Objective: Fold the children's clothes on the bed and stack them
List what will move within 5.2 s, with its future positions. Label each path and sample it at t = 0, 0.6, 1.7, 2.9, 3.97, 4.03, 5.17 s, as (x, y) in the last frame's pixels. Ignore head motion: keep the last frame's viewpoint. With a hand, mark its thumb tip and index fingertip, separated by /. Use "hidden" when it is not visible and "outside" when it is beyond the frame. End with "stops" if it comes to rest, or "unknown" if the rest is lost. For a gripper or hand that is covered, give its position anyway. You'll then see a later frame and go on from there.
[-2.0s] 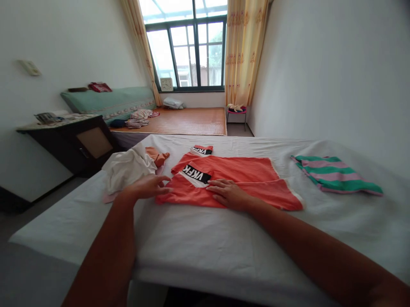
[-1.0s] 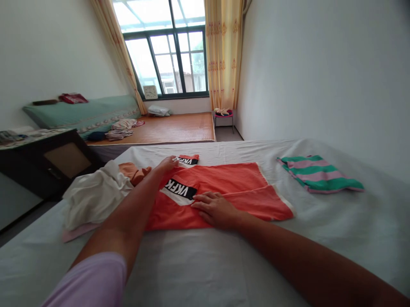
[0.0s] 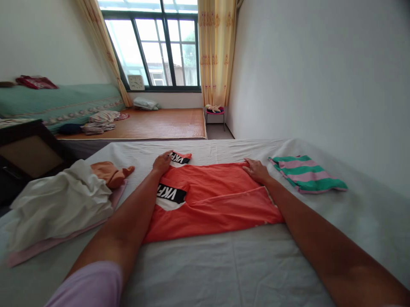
coral-red T-shirt with white lettering: (210, 196) (211, 205) (206, 208) (202, 212) (148, 228) (150, 226) (165, 217)
left hand: (172, 158)/(172, 152) (163, 186)/(169, 175) (172, 195)/(168, 183) (179, 231)/(190, 214) (145, 189)/(151, 179) (149, 195)/(151, 178) (158, 197)/(162, 188)
right hand: (244, 166)/(243, 159) (258, 181)/(254, 179) (223, 200)/(218, 187) (257, 187)/(264, 184) (158, 178)/(160, 180) (165, 179)/(166, 183) (177, 205)/(175, 193)

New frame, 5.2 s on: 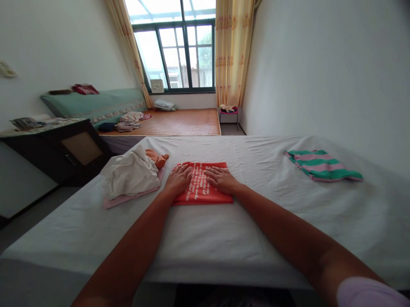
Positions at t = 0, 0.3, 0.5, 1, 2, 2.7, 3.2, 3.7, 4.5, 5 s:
coral-red T-shirt with white lettering: (201, 184) (204, 183) (204, 183) (204, 184) (245, 138) (319, 161) (326, 165) stops
white T-shirt with cartoon print: (130, 175) (130, 175) (130, 175) (130, 175) (130, 175) (130, 175) (130, 175) (145, 173) (210, 161) (214, 165)
left hand: (191, 174)/(193, 168) (189, 173)/(189, 168) (189, 173)/(189, 168) (189, 173)/(189, 168) (180, 166)/(182, 164) (186, 170)/(187, 169) (175, 175)/(180, 171) (146, 161)/(146, 162) (210, 147)/(209, 147) (193, 163)/(195, 162)
right hand: (207, 179)/(204, 172) (222, 171)/(227, 162) (221, 173)/(227, 161) (220, 178)/(223, 162) (252, 131)/(254, 129) (336, 176)/(343, 185) (237, 192)/(240, 193) (239, 180)/(239, 182) (250, 163)/(247, 160) (250, 161)/(248, 161)

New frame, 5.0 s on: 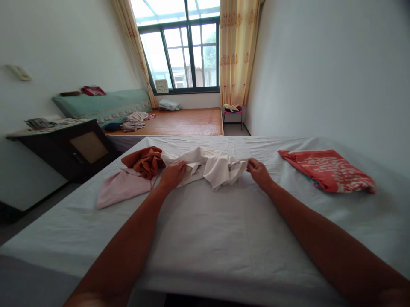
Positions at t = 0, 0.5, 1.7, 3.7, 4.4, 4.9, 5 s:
white T-shirt with cartoon print: (208, 167) (219, 170) (229, 151) (228, 196) (226, 193) stops
left hand: (185, 165)/(188, 163) (162, 154)/(163, 154) unknown
right hand: (245, 164)/(244, 164) (284, 156)/(282, 153) (263, 134)/(266, 128) (259, 156)/(260, 152) (265, 151)/(267, 142) (251, 165)/(246, 160) (252, 166)/(248, 162)

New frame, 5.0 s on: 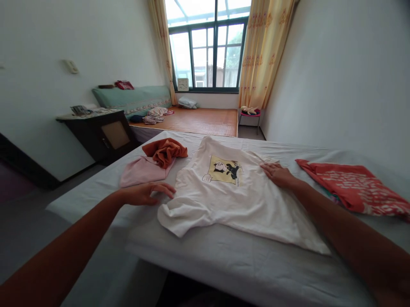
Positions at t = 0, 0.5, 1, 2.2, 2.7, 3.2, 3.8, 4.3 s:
white T-shirt with cartoon print: (232, 193) (232, 190) (233, 182) (234, 177) stops
left hand: (161, 203)/(173, 200) (175, 204)/(182, 200) (184, 169)/(188, 169) (190, 164)/(193, 162) (203, 177)/(204, 169) (198, 172)/(198, 166) stops
right hand: (265, 171)/(260, 166) (311, 245)/(289, 227) (297, 182)/(292, 183) (280, 186)/(274, 184) (271, 191)/(266, 181) (273, 188)/(267, 177) (277, 187)/(272, 178) (283, 183)/(279, 177)

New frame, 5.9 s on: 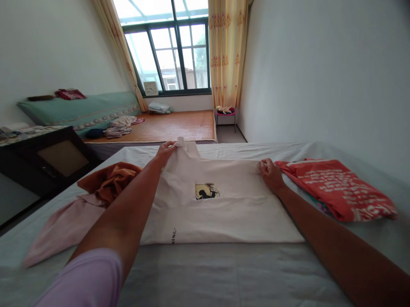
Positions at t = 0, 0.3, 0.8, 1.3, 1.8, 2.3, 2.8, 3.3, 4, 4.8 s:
white T-shirt with cartoon print: (221, 200) (220, 201) (215, 204) (212, 218) (207, 207) (209, 210) (209, 212) (213, 215) (209, 211) (214, 206)
left hand: (181, 148)/(178, 149) (185, 156)/(180, 154) (166, 163)/(168, 157) (144, 215)/(150, 211) (157, 181)/(156, 175) (152, 182)/(156, 176) (169, 195)/(177, 189) (165, 196)/(175, 190) (188, 204)/(190, 190) (176, 198)/(179, 188)
right hand: (260, 163)/(258, 163) (254, 166)/(258, 160) (269, 172)/(266, 168) unknown

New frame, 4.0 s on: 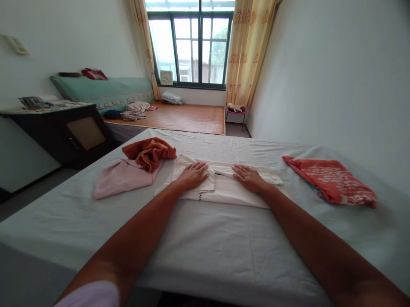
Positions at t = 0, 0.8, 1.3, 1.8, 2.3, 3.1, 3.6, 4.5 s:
white T-shirt with cartoon print: (224, 183) (227, 182) (227, 184) (214, 184) (198, 184) stops
left hand: (208, 175)/(209, 166) (199, 170)/(199, 164) (196, 170)/(197, 164) (192, 163)/(195, 166) unknown
right hand: (235, 175)/(232, 168) (268, 170)/(266, 165) (274, 180)/(282, 180) (241, 168)/(244, 167) (206, 160)/(206, 160) (202, 183)/(201, 173) (211, 177)/(210, 169) (217, 173)/(217, 167)

